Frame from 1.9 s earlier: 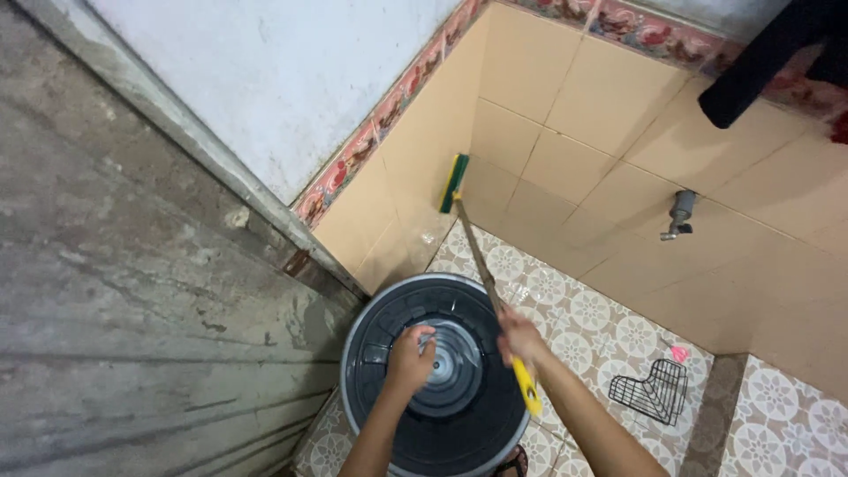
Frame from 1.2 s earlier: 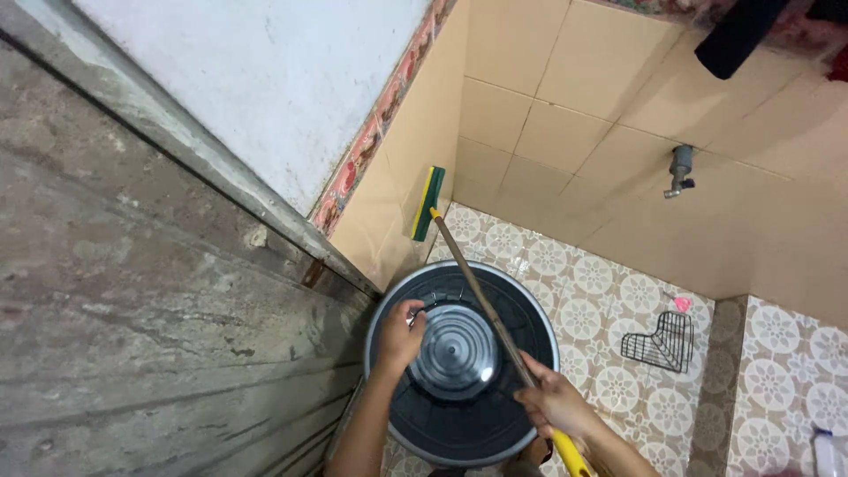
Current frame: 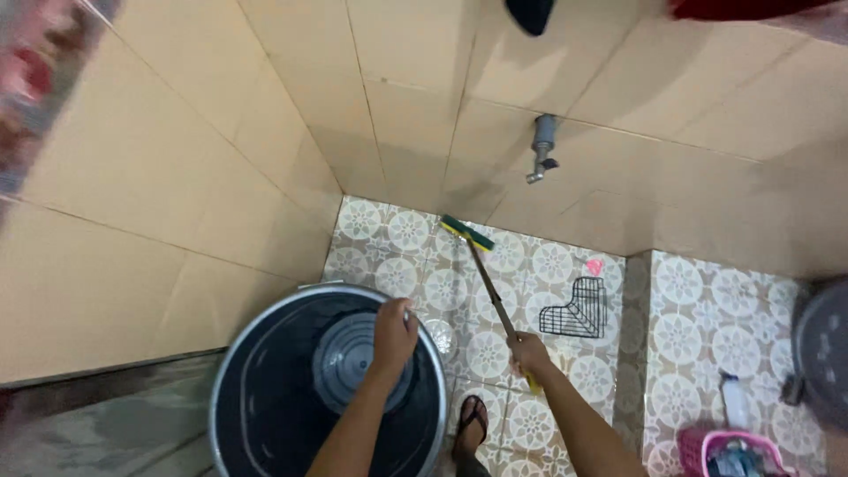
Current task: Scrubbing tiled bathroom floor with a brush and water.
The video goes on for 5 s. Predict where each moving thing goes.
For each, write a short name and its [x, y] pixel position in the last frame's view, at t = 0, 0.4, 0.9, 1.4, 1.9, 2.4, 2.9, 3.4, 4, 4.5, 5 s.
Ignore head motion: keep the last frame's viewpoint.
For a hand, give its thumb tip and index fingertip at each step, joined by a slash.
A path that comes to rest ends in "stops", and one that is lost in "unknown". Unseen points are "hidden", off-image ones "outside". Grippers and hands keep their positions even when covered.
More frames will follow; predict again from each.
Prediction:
long-handled green and yellow scrub brush: [497, 302] [444, 258] [467, 278] [498, 293] [522, 307] [572, 326] [578, 325] [596, 327] [612, 289] [613, 298] [635, 298]
left hand: [414, 313]/[411, 301] [407, 282]/[396, 271] [402, 293]/[400, 271] [396, 298]/[396, 280] [385, 301]/[375, 285] [511, 341]/[512, 321] [522, 344]/[525, 329] [521, 356]/[525, 341] [534, 312]/[529, 313] [604, 269]/[612, 278] [626, 268]/[625, 268]
right hand: [505, 337]/[504, 341] [466, 301]/[463, 279] [489, 338]/[491, 309] [526, 359]/[524, 331] [534, 370]/[541, 348] [579, 377]/[583, 383] [576, 363]/[580, 359] [612, 397]/[606, 398] [623, 376]/[621, 378] [629, 419]/[623, 396] outside

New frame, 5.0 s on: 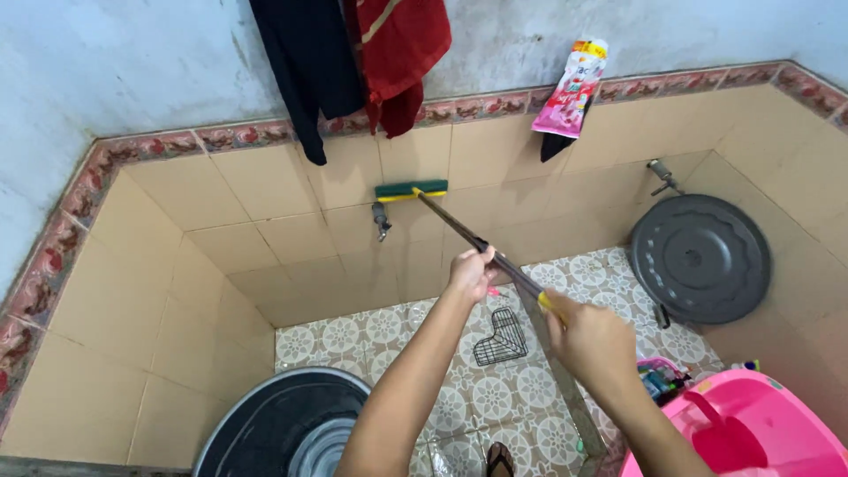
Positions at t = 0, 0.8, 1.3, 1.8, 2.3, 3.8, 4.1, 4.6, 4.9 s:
long-handled green and yellow scrub brush: [486, 250] [519, 219] [533, 207] [525, 255] [529, 275] [608, 275] [610, 264] [629, 242] [644, 253]
left hand: [492, 250]/[492, 250] [522, 216]/[520, 221] [537, 205]/[538, 211] [524, 248]/[527, 251] [527, 275]/[530, 278] [528, 332]/[525, 321] [516, 320]/[515, 307] [510, 312]/[510, 300] [521, 320]/[520, 307]
right hand: [545, 315]/[546, 296] [575, 262]/[580, 252] [601, 258]/[607, 246] [568, 286]/[568, 289] [571, 324]/[572, 313] [626, 368]/[636, 339] [609, 329]/[614, 325] [612, 320]/[626, 309] [625, 313]/[633, 305]

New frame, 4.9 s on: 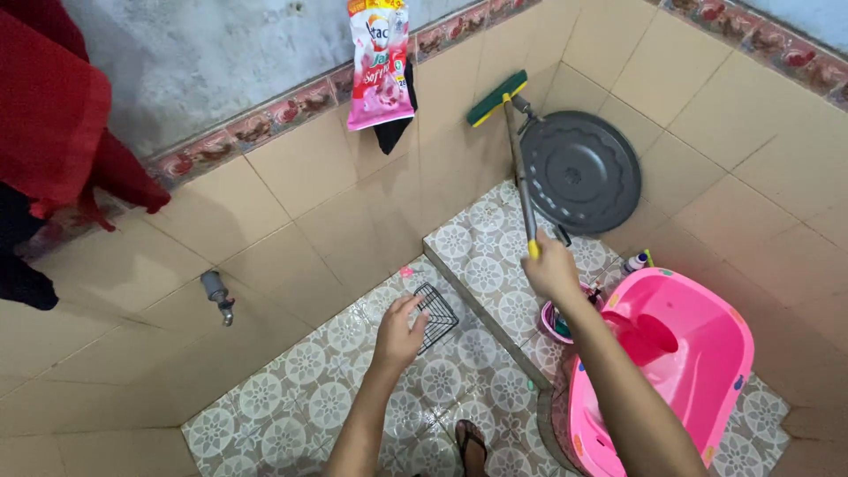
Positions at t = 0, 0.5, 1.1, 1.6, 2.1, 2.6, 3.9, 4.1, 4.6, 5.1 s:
long-handled green and yellow scrub brush: [522, 183] [509, 299] [515, 216] [471, 230] [494, 200] [490, 205] [490, 192] [460, 201] [432, 224] [453, 230]
left hand: [425, 312]/[421, 296] [429, 315]/[427, 302] [435, 286]/[431, 276] [431, 249]/[428, 242] [428, 236]/[425, 229] [393, 201]/[394, 193] [410, 185]/[409, 178] [401, 185]/[400, 178] [367, 192]/[368, 185] [386, 204]/[389, 197]
right hand: [526, 256]/[531, 242] [527, 325]/[529, 333] [519, 245]/[521, 248] [473, 260]/[476, 259] [501, 244]/[503, 232] [484, 235]/[492, 236] [488, 213]/[490, 219] [461, 227]/[462, 229] [429, 255]/[433, 256] [462, 265]/[467, 260]

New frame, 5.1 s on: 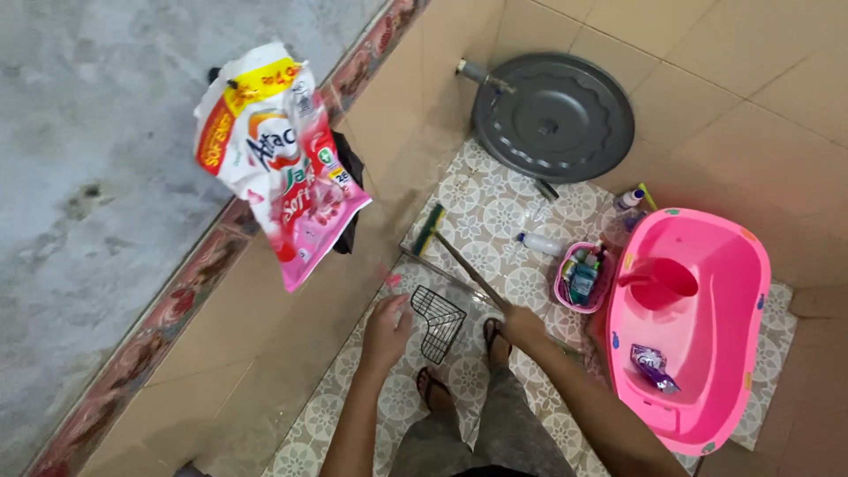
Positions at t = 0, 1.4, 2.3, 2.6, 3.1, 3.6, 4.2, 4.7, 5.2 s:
long-handled green and yellow scrub brush: [477, 277] [542, 264] [534, 288] [559, 350] [561, 322] [554, 367] [592, 425] [573, 348] [602, 333]
white plastic bottle with blue cap: [541, 244] [541, 244] [541, 244] [541, 244] [555, 199] [540, 207] stops
small pink basket of toiletries: [583, 277] [583, 277] [583, 277] [583, 277] [583, 277] [583, 277] [583, 277] [582, 238] [577, 220]
left hand: [409, 311]/[407, 295] [459, 269]/[456, 257] [459, 300]/[457, 287] [481, 311]/[480, 296] [485, 340]/[483, 326] [517, 406]/[513, 389] [551, 448]/[551, 429] [498, 408]/[496, 391] [536, 342]/[539, 329]
right hand: [504, 320]/[503, 307] [566, 310]/[565, 303] [562, 333]/[561, 335] [591, 416]/[589, 399] [576, 372]/[573, 367] [573, 418]/[570, 414] outside [581, 397]/[579, 392] [600, 377]/[602, 369]

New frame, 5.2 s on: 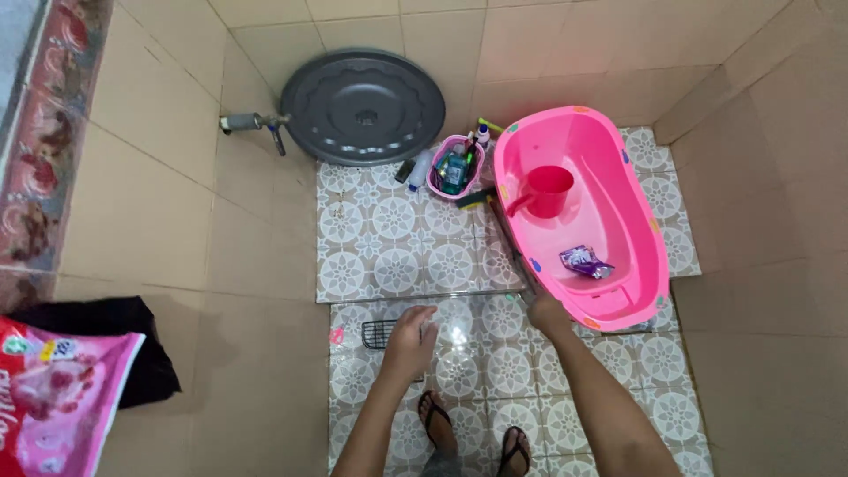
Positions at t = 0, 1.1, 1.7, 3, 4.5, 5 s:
long-handled green and yellow scrub brush: [518, 257] [509, 295] [459, 365] [475, 350] [606, 441] [655, 423]
left hand: [436, 325]/[434, 309] [429, 320]/[429, 304] [375, 420]/[368, 402] [347, 409]/[349, 390] [481, 401]/[480, 384] [622, 417]/[623, 400]
right hand: [537, 299]/[536, 289] [531, 352]/[532, 344] [510, 417]/[507, 418] [495, 383]/[499, 387] outside outside

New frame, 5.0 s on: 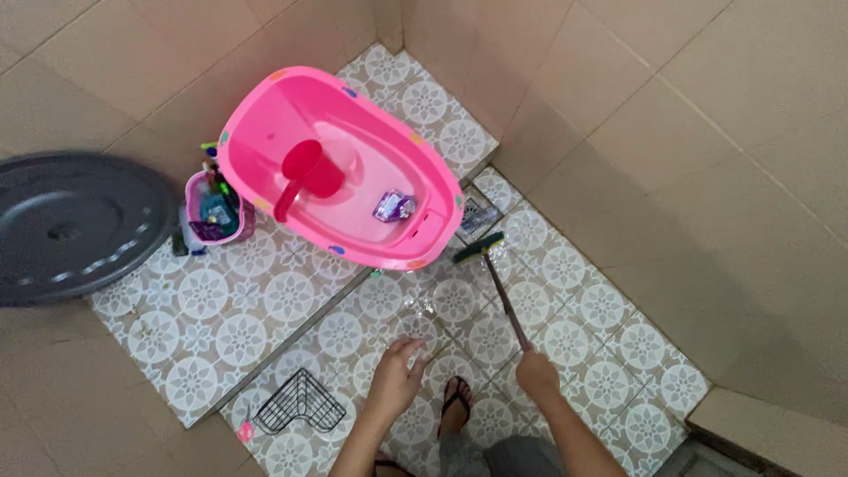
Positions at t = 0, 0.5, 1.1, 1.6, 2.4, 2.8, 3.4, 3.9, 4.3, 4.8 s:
long-handled green and yellow scrub brush: [507, 307] [547, 284] [504, 151] [455, 37] [427, 16] [423, 16] [412, 4] outside [403, 5] [411, 18]
left hand: [424, 359]/[421, 341] [464, 309]/[464, 292] [426, 199]/[424, 185] [386, 84]/[382, 77] [405, 60]/[394, 56] [417, 51]/[406, 50] [410, 32]/[396, 29] [398, 44]/[384, 40] [389, 45]/[376, 43] [385, 48]/[371, 44]
right hand: [527, 355]/[531, 354] [574, 321]/[569, 316] [536, 187]/[539, 197] [491, 58]/[496, 70] [457, 27]/[468, 42] [457, 27]/[464, 41] [454, 23]/[456, 28] [455, 20]/[440, 21] [439, 22]/[438, 25] [440, 41]/[447, 46]

